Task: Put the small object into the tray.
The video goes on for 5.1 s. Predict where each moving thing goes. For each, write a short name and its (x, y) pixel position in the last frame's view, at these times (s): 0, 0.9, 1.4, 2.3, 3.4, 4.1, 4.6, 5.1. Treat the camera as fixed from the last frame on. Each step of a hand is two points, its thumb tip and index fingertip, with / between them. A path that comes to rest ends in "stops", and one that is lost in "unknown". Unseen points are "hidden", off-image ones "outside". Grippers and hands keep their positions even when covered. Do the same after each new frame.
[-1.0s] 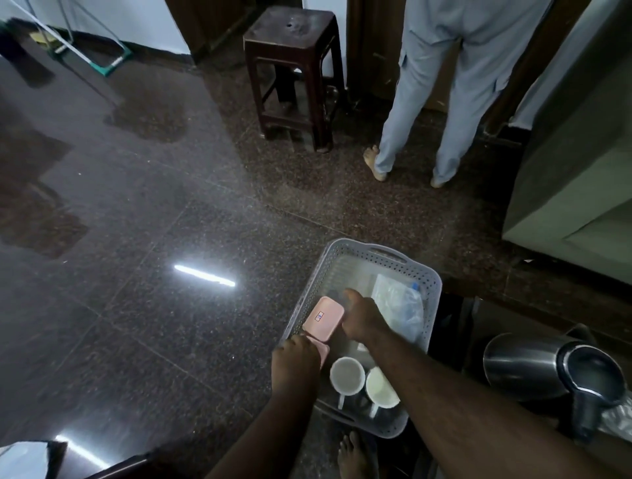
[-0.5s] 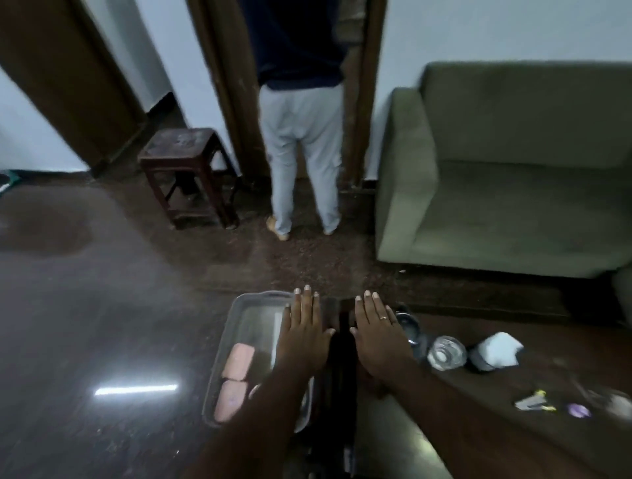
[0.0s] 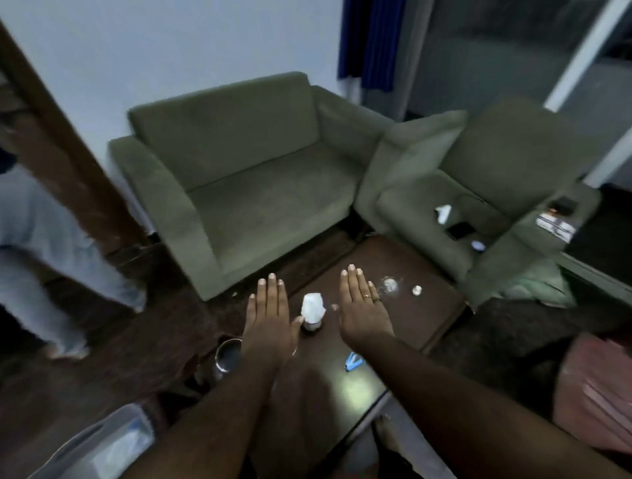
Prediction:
blue clip: (354, 361) (357, 360) hidden hidden (244, 285) outside hidden hidden
white and yellow clip: (350, 325) (350, 325) (356, 331) (418, 289) (317, 251) (103, 376) (71, 464) outside
small purple bottle: (374, 306) (374, 306) (374, 306) hidden hidden hidden outside outside
small cream bottle: (417, 290) (417, 290) (417, 290) hidden (315, 261) (105, 387) (74, 472) (69, 475)
left hand: (301, 318)/(277, 283) (358, 364)/(345, 344) (356, 361)/(354, 346) (378, 308)/(381, 305) (242, 288)/(237, 283) outside outside outside
right hand: (337, 303)/(347, 270) (360, 321)/(351, 309) (360, 337)/(365, 336) (418, 293)/(418, 289) (319, 258)/(319, 255) (97, 389)/(111, 380) (76, 467)/(80, 467) (58, 477)/(56, 473)

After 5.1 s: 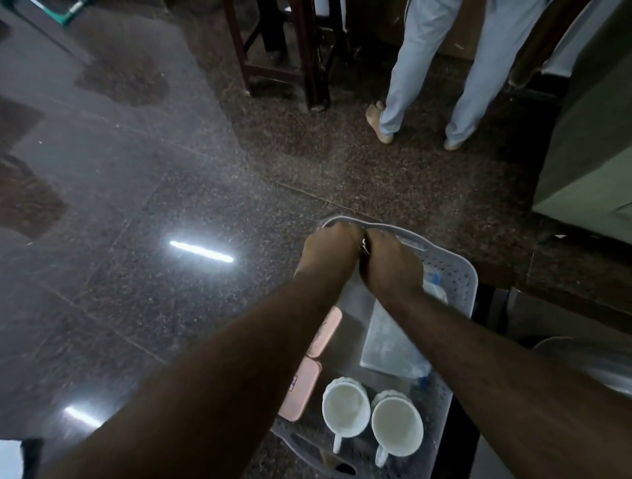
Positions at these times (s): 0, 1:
white and yellow clip: (365, 245) (354, 290)
small purple bottle: (349, 264) (346, 251)
small cream bottle: (380, 263) (362, 252)
left hand: (349, 242)/(353, 237) (340, 268)/(336, 254)
right hand: (368, 248)/(367, 240) (365, 278)/(364, 265)

